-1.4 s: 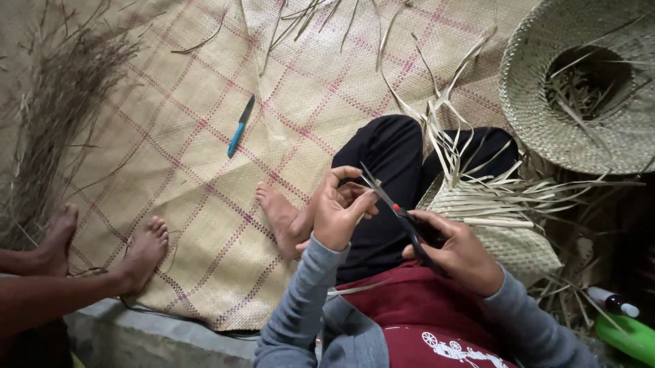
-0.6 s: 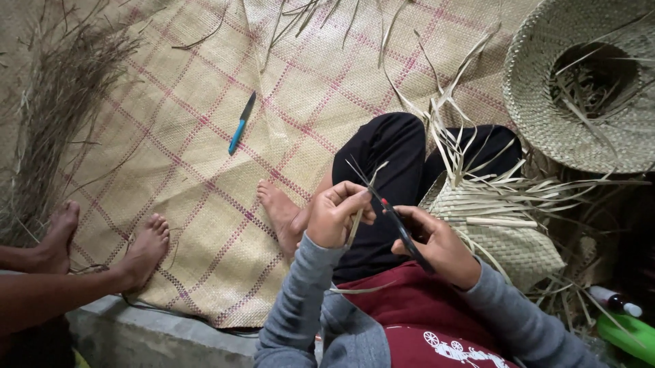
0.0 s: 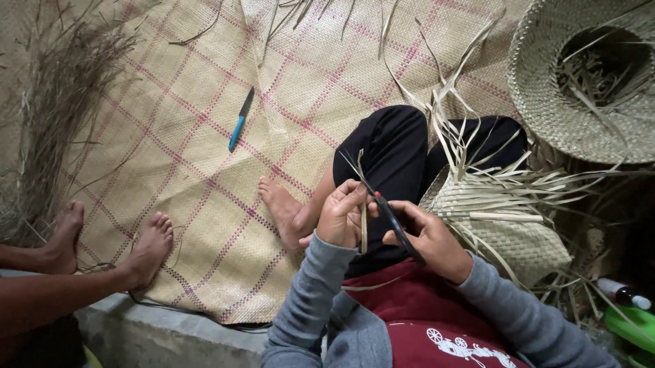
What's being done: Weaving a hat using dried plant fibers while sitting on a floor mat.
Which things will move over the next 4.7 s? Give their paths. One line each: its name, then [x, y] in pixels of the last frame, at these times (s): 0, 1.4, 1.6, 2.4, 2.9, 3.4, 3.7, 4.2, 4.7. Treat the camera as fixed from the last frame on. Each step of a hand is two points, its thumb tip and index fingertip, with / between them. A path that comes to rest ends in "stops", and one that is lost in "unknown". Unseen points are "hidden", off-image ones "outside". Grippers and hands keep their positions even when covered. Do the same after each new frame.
black-handled scissors with red pivot: [382, 200] [294, 156] [286, 167] [323, 136] stops
unfinished woven hat with loose strands: [496, 224] [496, 224] [496, 224] [478, 199] [478, 201] [478, 198] [477, 198] [480, 201] [484, 196]
long thin dried fiber strip: [364, 215] [301, 256] [296, 262] [337, 227] [332, 224] [335, 224] [335, 224] [332, 224] [348, 217]
wooden-handled weaving awl: [499, 217] hidden [488, 209] [444, 214] stops
left hand: [361, 186]/[360, 186] [292, 155]/[291, 156] [280, 159]/[279, 166] [407, 232]/[404, 226] [408, 227]/[406, 227] [417, 224]/[414, 223] [418, 221]/[416, 218] [414, 226]/[412, 221] [430, 220]/[427, 204]
right hand: [378, 239]/[375, 207] [448, 228]/[434, 214] [457, 218]/[459, 212] [451, 213]/[451, 210] [450, 213]/[450, 210] [452, 212]/[445, 207] stops

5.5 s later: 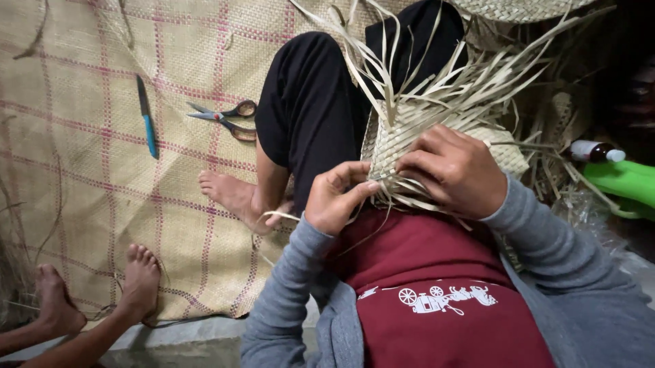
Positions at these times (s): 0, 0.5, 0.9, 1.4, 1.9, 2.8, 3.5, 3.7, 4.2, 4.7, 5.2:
left hand: [381, 189]/[376, 168] [380, 185]/[375, 166] [381, 186]/[381, 171] [379, 185]/[382, 171] [382, 196]/[379, 168] [376, 187]/[365, 167] [373, 192]/[373, 185] [367, 190]/[375, 174] [375, 191]/[370, 182] [370, 189]/[367, 176] [372, 194]/[370, 186]
right hand: [400, 168]/[401, 163] [412, 171]/[398, 169] [413, 171]/[402, 170] [413, 169]/[403, 170] [404, 166]/[399, 163] [401, 168]/[403, 163] [407, 171]/[402, 166] [418, 167]/[402, 162] [423, 170]/[395, 168] [424, 168]/[395, 167] [422, 164]/[392, 168]

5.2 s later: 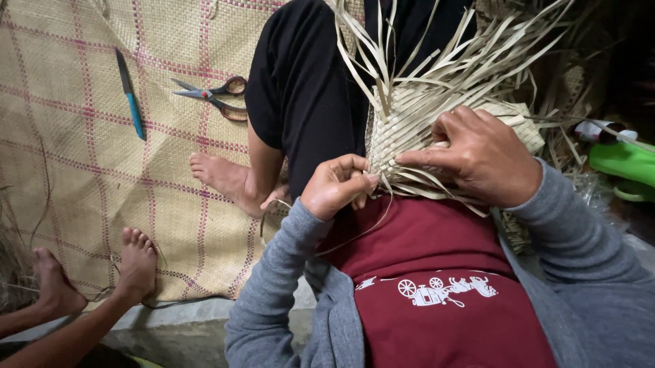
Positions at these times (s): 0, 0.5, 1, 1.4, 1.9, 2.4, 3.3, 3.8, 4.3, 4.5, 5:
wooden-handled weaving awl: hidden hidden hidden hidden [400, 167] [399, 167] [406, 162] [426, 148] [428, 144] [427, 148] [432, 157]
left hand: [373, 179]/[372, 171] [373, 177]/[374, 176] [373, 176]/[372, 177] [370, 179]/[368, 181] [373, 180]/[371, 180] [373, 181]/[372, 180] [386, 178]/[377, 179] [390, 175]/[367, 182] [377, 180]/[373, 178] [386, 178]/[370, 177] [383, 168]/[375, 174]
right hand: [428, 149]/[397, 153] [431, 161]/[400, 153] [433, 165]/[399, 155] [426, 168]/[397, 160] [420, 169]/[400, 159] [416, 170]/[400, 161] [423, 167]/[411, 156] [436, 152]/[432, 142] [435, 150]/[434, 141] [433, 148]/[433, 142] [413, 157]/[421, 152]

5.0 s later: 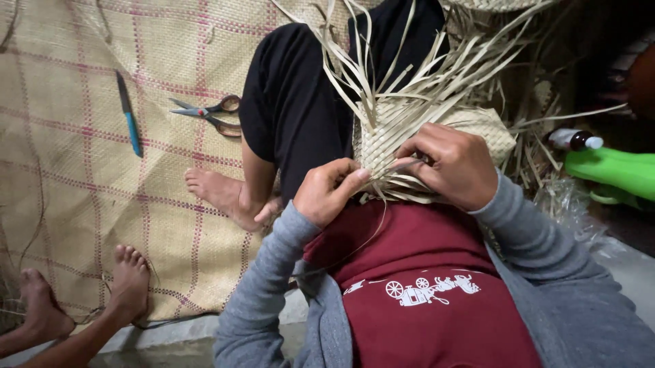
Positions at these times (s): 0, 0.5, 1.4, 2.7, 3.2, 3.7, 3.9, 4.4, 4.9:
unfinished woven hat with loose strands: [426, 141] [423, 148] [425, 149] [410, 129] [429, 131] [415, 133] [416, 128] [415, 132] [414, 133]
wooden-handled weaving awl: [411, 162] [456, 151] hidden hidden hidden hidden hidden hidden hidden
left hand: [367, 175]/[361, 182] [372, 172]/[364, 176] [370, 169]/[376, 153] [377, 155]/[374, 148] [386, 151]/[384, 142] [379, 139]/[383, 140] [373, 133]/[378, 135] stops
right hand: [393, 163]/[401, 157] [444, 135]/[455, 137] [408, 168]/[409, 162] [406, 129]/[415, 121] [442, 121]/[450, 110] [411, 137]/[425, 131] [435, 114]/[450, 105] [406, 147]/[413, 137] [402, 150]/[417, 135]

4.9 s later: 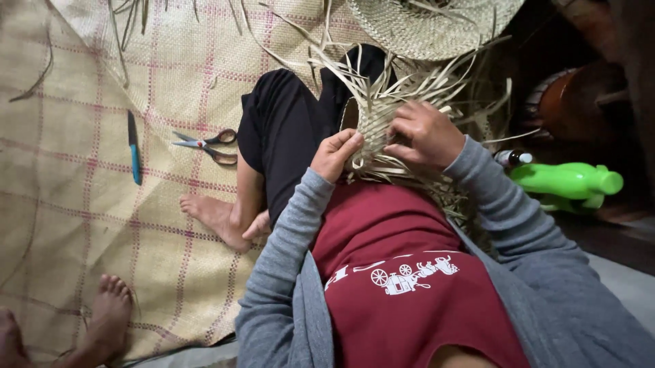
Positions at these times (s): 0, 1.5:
left hand: [358, 137]/[366, 141] [369, 160]/[360, 155]
right hand: [384, 147]/[394, 134] [405, 126]/[411, 118]

